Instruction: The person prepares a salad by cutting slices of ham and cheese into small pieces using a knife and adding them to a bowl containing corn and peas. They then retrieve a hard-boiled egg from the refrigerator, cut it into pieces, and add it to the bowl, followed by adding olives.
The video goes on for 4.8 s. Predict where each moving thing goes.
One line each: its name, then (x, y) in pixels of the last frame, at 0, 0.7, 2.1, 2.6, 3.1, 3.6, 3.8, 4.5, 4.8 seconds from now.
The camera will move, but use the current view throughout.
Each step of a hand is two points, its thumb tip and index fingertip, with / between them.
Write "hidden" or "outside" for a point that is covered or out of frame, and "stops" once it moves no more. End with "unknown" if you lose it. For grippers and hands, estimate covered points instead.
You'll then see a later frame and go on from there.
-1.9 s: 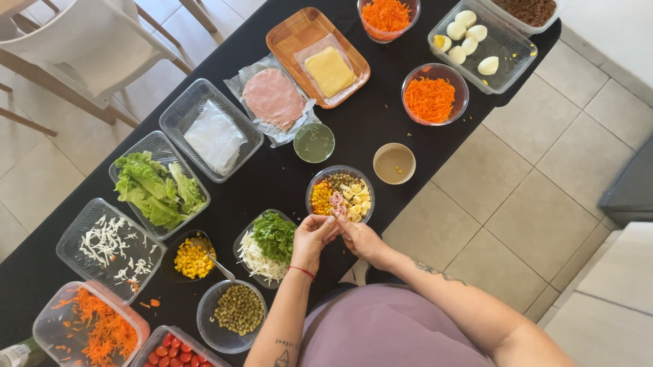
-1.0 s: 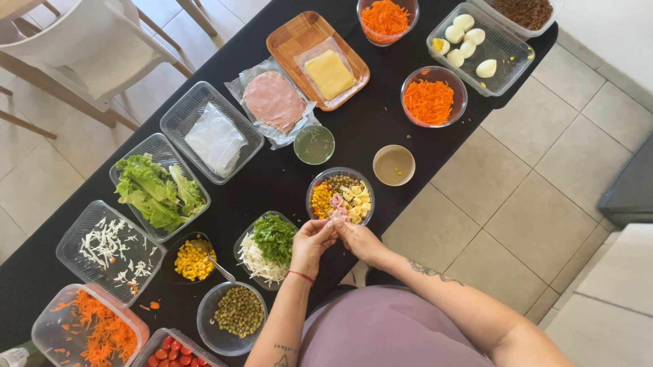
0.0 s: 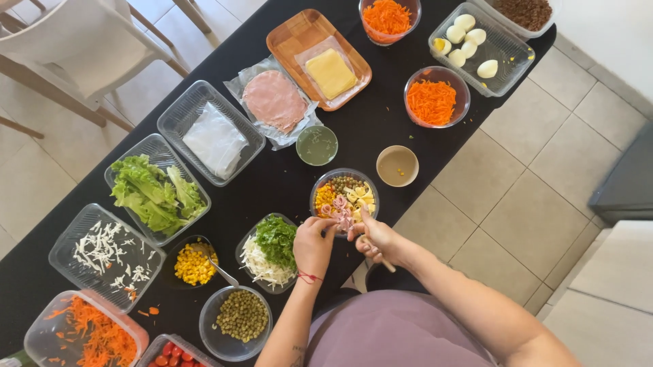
small kitchen knife: (365, 243) (357, 194) (254, 41) (261, 48) (272, 62) (269, 81) (267, 74) (285, 97) (284, 97)
slice of ham: (274, 99) (274, 99) (278, 101) (280, 99) (282, 100) (284, 106) (285, 109) (296, 115) (297, 115)
left hand: (337, 227)/(336, 225) (248, 97)/(251, 95) (256, 72)/(255, 68) (265, 70)/(266, 68) (273, 87)/(272, 81) (272, 90)/(271, 88) (269, 98)/(269, 91) (289, 109)/(286, 103) (290, 111)/(285, 106)
right hand: (365, 203)/(351, 238) (386, 205)/(363, 193) (269, 65)/(268, 55) (274, 66)/(271, 59) (281, 73)/(277, 65) (287, 88)/(280, 80) (279, 82)/(269, 70) (303, 106)/(297, 97) (306, 106)/(300, 96)

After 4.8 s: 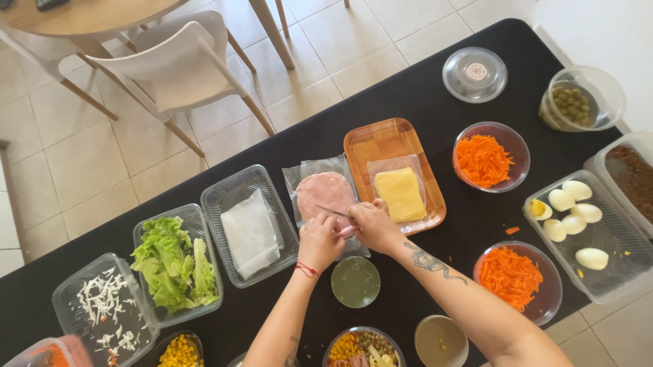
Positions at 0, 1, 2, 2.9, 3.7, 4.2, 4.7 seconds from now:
small kitchen knife: (339, 214) outside outside outside hidden hidden hidden
slice of ham: (346, 231) outside outside outside outside outside outside
left hand: (339, 240)/(336, 234) outside outside outside outside outside outside
right hand: (359, 231)/(356, 221) outside outside outside outside outside outside

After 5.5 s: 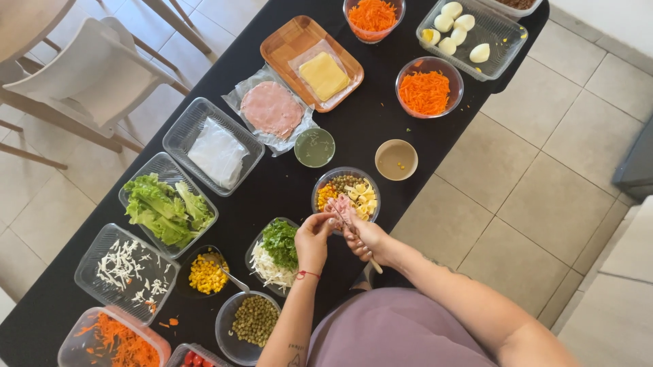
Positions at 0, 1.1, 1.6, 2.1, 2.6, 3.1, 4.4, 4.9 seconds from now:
small kitchen knife: (353, 233) (381, 194) (350, 121) (298, 80) (298, 71) (293, 84) (293, 81) (301, 95)
left hand: (336, 218)/(333, 214) (337, 214)/(334, 203) (292, 157)/(289, 148) (301, 103)/(290, 97) (280, 96)/(278, 98) (255, 106)/(253, 103) (276, 101)/(274, 102) (286, 103)/(278, 98)
right hand: (353, 208)/(351, 235) (395, 212)/(392, 199) (348, 151)/(356, 143) (307, 98)/(307, 82) (302, 85)/(305, 77) (300, 99)/(299, 90) (289, 100)/(293, 90) (284, 102)/(294, 94)

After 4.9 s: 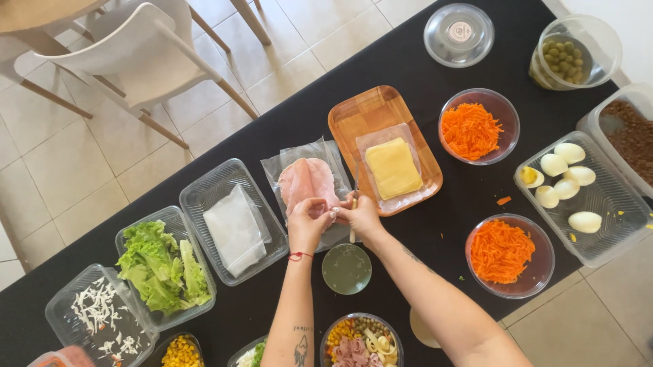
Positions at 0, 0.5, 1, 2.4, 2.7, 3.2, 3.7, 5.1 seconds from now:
small kitchen knife: (354, 207) (359, 198) (357, 201) (454, 163) (448, 155) (408, 159) (423, 128) (427, 151)
yellow cheese slice: (393, 168) (393, 168) (393, 168) (393, 168) (393, 168) (391, 158) (396, 148) (420, 80)
left hand: (334, 216)/(326, 202) (329, 219)/(329, 209) (329, 218)/(328, 210) (391, 185)/(392, 184) (394, 186)/(393, 184) (396, 182)/(394, 185) (388, 172)/(389, 165) (405, 145)/(405, 140)
right hand: (331, 209)/(346, 202) (335, 213)/(354, 200) (330, 217)/(350, 199) (433, 188)/(447, 185) (438, 180)/(449, 176) (411, 182)/(418, 174) (410, 141)/(423, 138) (432, 172)/(435, 167)

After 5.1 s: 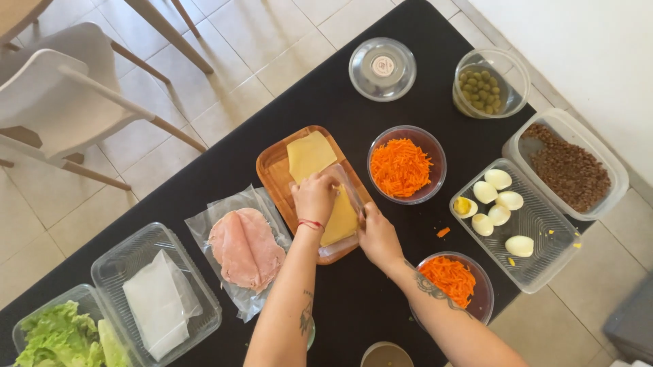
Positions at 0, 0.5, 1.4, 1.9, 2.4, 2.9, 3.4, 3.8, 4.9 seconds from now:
small kitchen knife: (355, 202) (352, 209) (356, 204) (365, 207) (381, 214) (392, 214) (361, 211) (379, 206) (383, 202)
yellow cheese slice: (339, 216) (330, 216) (303, 180) stops
yellow cheese slice: hidden hidden (340, 213) (338, 215) (320, 232) (289, 160) stops
left hand: (337, 192)/(336, 186) (324, 230)/(328, 223) (335, 195)/(331, 186) (337, 207)/(334, 207) (298, 223)/(301, 214) (286, 164)/(270, 137) (349, 232)/(348, 222) (345, 231)/(345, 221) (342, 230)/(341, 222)
right hand: (362, 224)/(364, 219) (343, 239)/(352, 222) (356, 235)/(361, 224) (360, 236)/(365, 225) (353, 235)/(375, 227) (378, 235)/(389, 232) (361, 229)/(367, 221) (354, 227)/(370, 215) (347, 221)/(372, 216)

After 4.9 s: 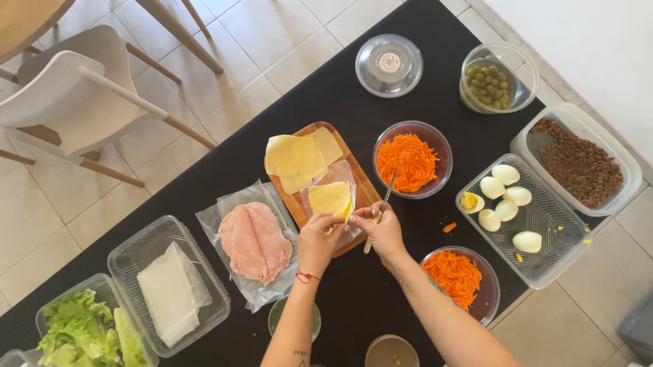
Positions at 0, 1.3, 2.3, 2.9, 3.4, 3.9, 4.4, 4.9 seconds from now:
small kitchen knife: (386, 199) (388, 204) (379, 205) (379, 206) (380, 207) (374, 213) outside outside
yellow cheese slice: (331, 201) (334, 203) (334, 201) (332, 202) (331, 202) (301, 213) outside outside
left hand: (345, 226)/(344, 218) (339, 220)/(339, 216) (348, 224)/(337, 213) (351, 227)/(349, 217) (330, 216)/(330, 210) (283, 197)/(282, 191) outside outside
right hand: (350, 217)/(375, 212) (363, 224)/(381, 215) (354, 220)/(371, 219) (357, 222)/(372, 219) (363, 224)/(375, 221) (368, 226)/(380, 231) outside outside

